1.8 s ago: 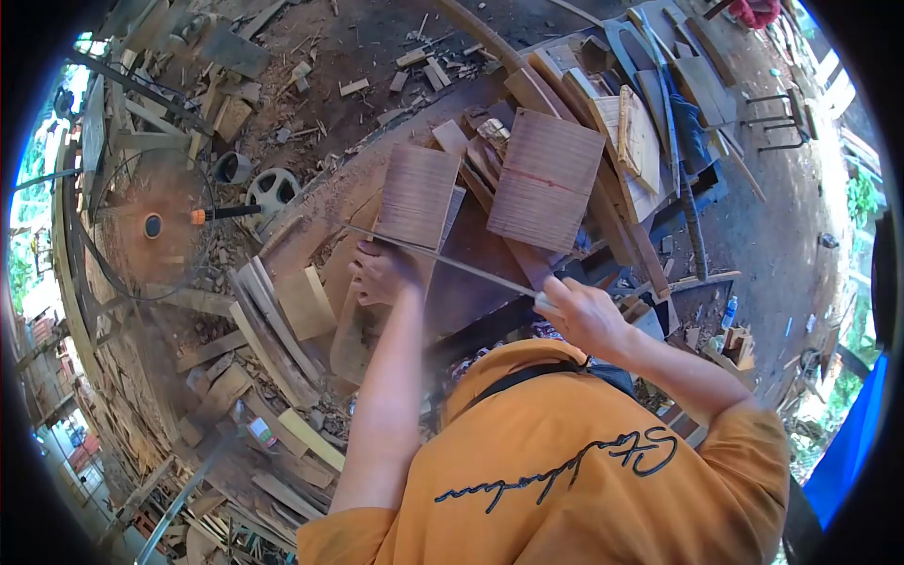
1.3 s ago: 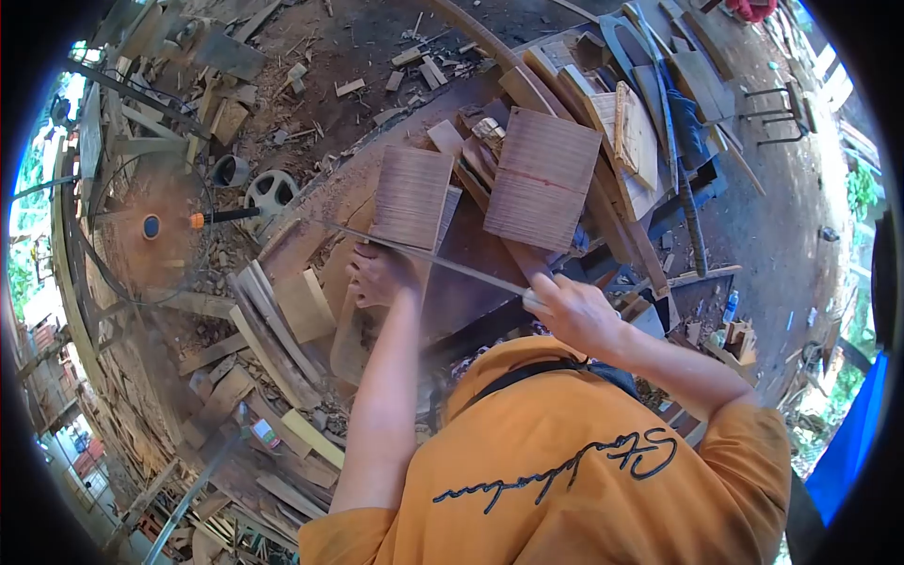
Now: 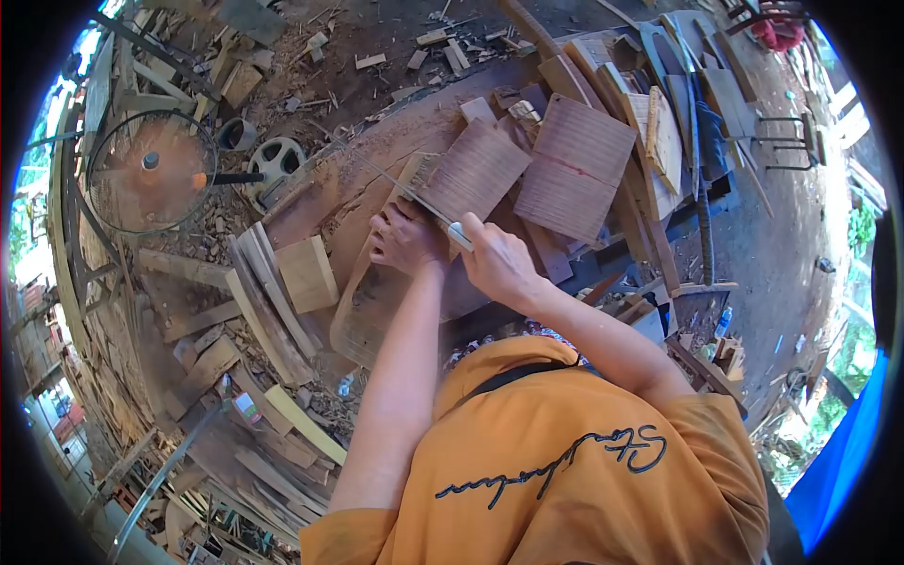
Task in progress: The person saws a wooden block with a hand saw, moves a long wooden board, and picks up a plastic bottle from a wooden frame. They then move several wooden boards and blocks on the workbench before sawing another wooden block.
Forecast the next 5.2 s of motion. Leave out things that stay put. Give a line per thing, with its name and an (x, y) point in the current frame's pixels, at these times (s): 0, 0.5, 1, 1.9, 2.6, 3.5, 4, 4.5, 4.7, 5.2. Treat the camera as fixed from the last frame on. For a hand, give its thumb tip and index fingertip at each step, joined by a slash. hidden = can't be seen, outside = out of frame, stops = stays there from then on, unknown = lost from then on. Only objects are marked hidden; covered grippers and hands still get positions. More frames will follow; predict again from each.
hand saw: (432, 210) (423, 205) (497, 250) (484, 234) (443, 215) (460, 218) (459, 217) (456, 219) (442, 213) (427, 201)
left hand: (403, 202)/(395, 213) (412, 202)/(392, 213) (389, 200)/(386, 213) stops
right hand: (464, 247)/(473, 232) (462, 234)/(468, 223) (549, 294)/(560, 283) (566, 296)/(579, 284) (517, 255)/(530, 243) (537, 261)/(547, 247) (538, 259)/(551, 247) (530, 260)/(542, 246) (503, 249)/(517, 234) (488, 239)/(500, 223)

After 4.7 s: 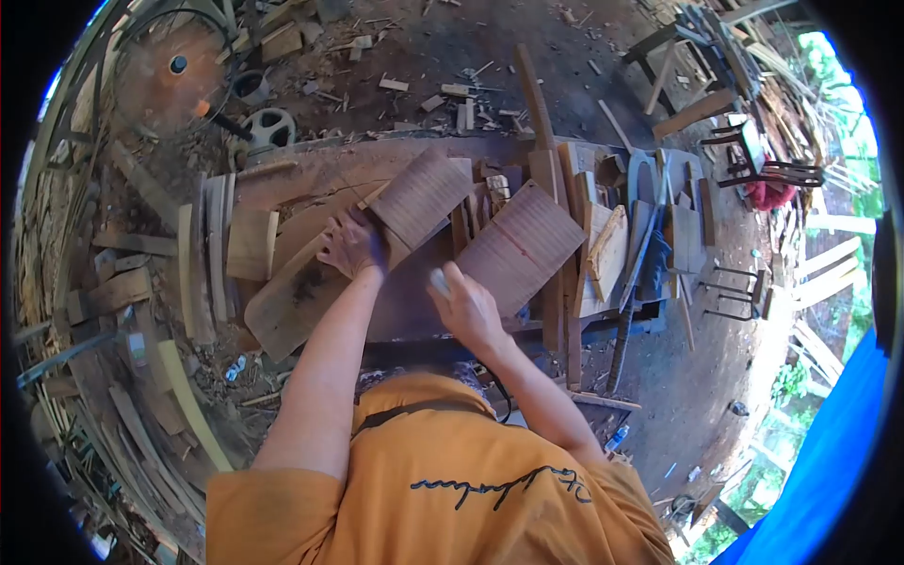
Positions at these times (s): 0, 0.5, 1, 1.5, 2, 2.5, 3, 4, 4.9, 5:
hand saw: (395, 237) (387, 223) (377, 211) (390, 220) (394, 225) (415, 261) (417, 280) (411, 255) (390, 223) (416, 255)
right hand: (434, 289)/(450, 281) (423, 276)/(439, 267) (404, 260)/(420, 251) (408, 277)/(423, 273) (424, 288)/(440, 282) (449, 332)/(466, 332) (437, 333)/(450, 326) (446, 316)/(459, 311) (430, 283)/(438, 278) (454, 315)/(464, 310)

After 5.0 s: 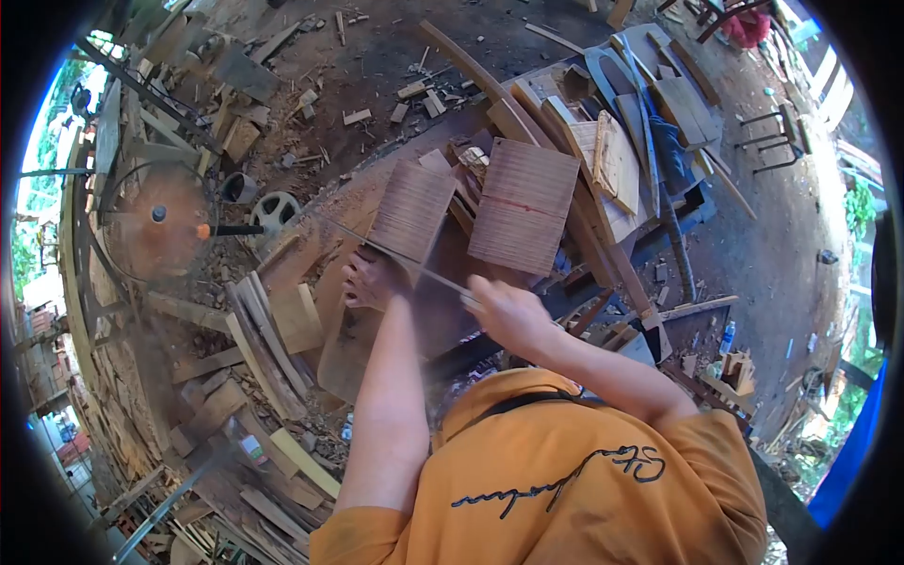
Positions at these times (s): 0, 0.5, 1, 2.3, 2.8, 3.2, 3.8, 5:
hand saw: (414, 266) (422, 272) (420, 277) (379, 258) (377, 254) (380, 262) (360, 252) (382, 259)
right hand: (476, 303)/(483, 293) (475, 307)/(485, 295) (477, 314)/(487, 297) (422, 277)/(430, 262) (412, 267)/(420, 252) (447, 292)/(456, 275) (427, 275)/(439, 260) (449, 292)/(459, 273)

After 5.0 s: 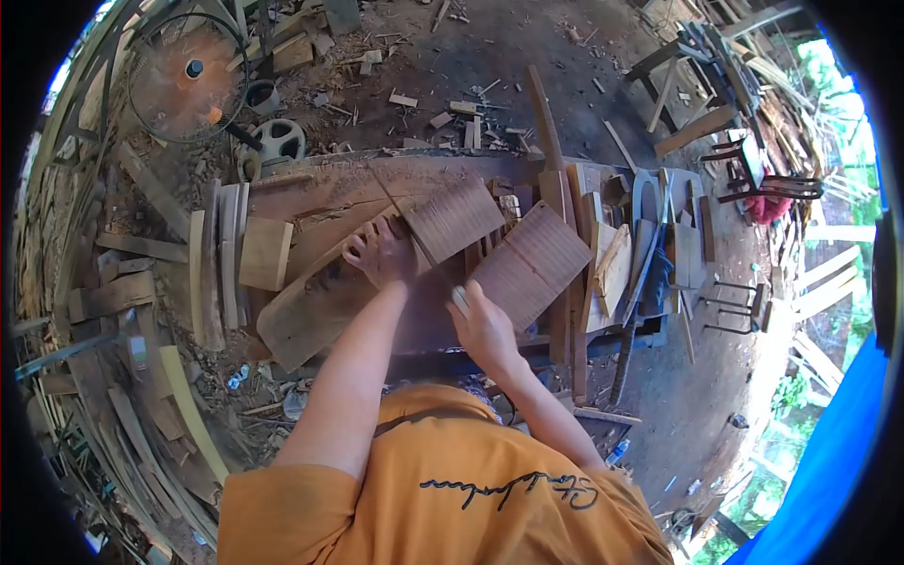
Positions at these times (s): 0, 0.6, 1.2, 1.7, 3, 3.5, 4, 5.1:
hand saw: (424, 250) (413, 251) (547, 243) (542, 259) (527, 253) (527, 253) (527, 253) (534, 244)
long curved wooden block: (411, 244) (407, 239) (409, 241) (407, 242) (399, 252) (395, 252) (393, 252) (410, 244)
right hand: (451, 307)/(468, 296) (449, 304)/(468, 292) (541, 327)/(564, 319) (535, 308)/(559, 292) (494, 433)/(486, 428) (489, 405)/(482, 397) (483, 412)/(476, 400) (540, 321)/(564, 290)

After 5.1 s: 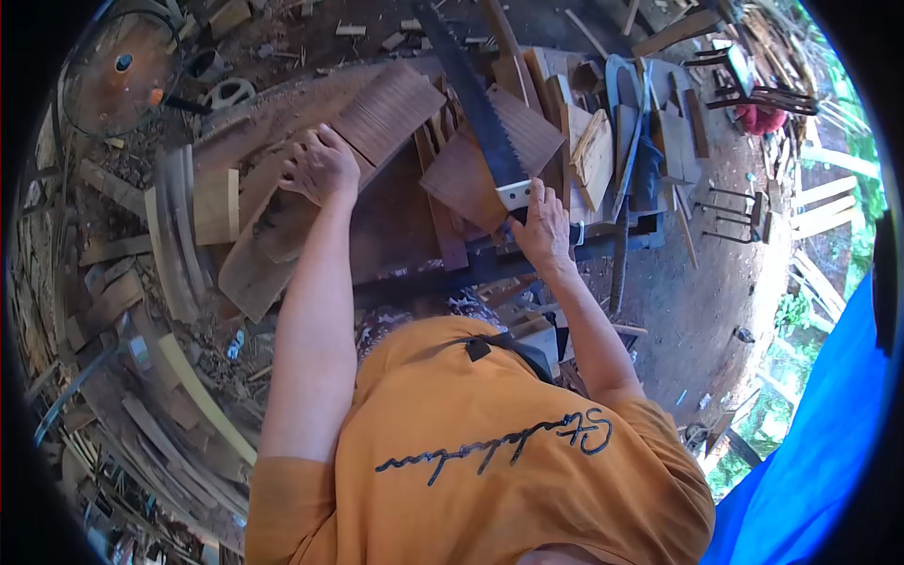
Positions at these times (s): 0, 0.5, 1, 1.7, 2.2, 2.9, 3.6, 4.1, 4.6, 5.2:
hand saw: (489, 130) (478, 145) (377, 172) (411, 200) (391, 184) (332, 131) (381, 169) (344, 136) (339, 138) (374, 151)
right hand: (512, 219)/(535, 181) (503, 221)/(512, 198) (449, 261)/(455, 233) (475, 284)/(487, 269) (472, 270)/(481, 255) (379, 184)/(395, 178) (470, 265)/(485, 261) (390, 186)/(409, 175) (390, 180)/(401, 166) (435, 224)/(449, 206)

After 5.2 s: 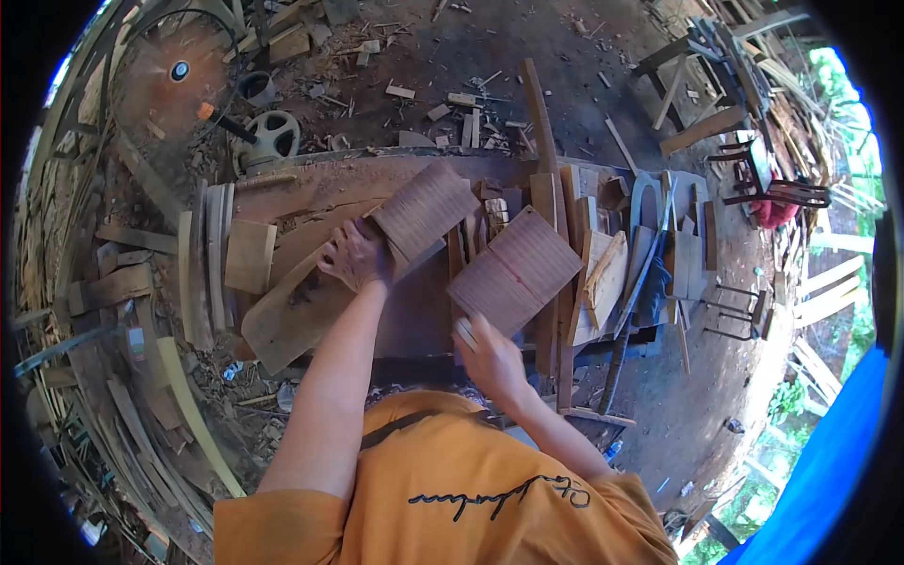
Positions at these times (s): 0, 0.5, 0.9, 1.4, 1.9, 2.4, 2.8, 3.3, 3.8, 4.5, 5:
hand saw: (417, 271) (403, 241) (394, 228) (411, 245) (414, 249) (420, 259) (402, 236) (412, 265) (389, 274) (395, 272) (424, 301)
long curved wooden block: (384, 240) (393, 241) (394, 238) (394, 240) (391, 241) (385, 239) (391, 237) (387, 236) (363, 244) (366, 245) (369, 250)
left hand: (360, 222)/(354, 227) (371, 222)/(360, 230) (369, 222)/(360, 231) (370, 222)/(358, 227) (370, 221)/(359, 226) (365, 220)/(353, 226) (379, 226)/(359, 225) (361, 224)/(354, 225) (337, 244)/(329, 241) (333, 229)/(330, 242) (332, 229)/(333, 246)
right hand: (458, 342)/(472, 327) (433, 309)/(446, 300) (429, 299)/(437, 291) (437, 311)/(445, 304) (443, 316)/(451, 312) (454, 323)/(463, 317) (437, 291)/(440, 283) (440, 311)/(456, 304) (423, 318)/(437, 303) (423, 309)/(441, 302) (472, 358)/(488, 350)

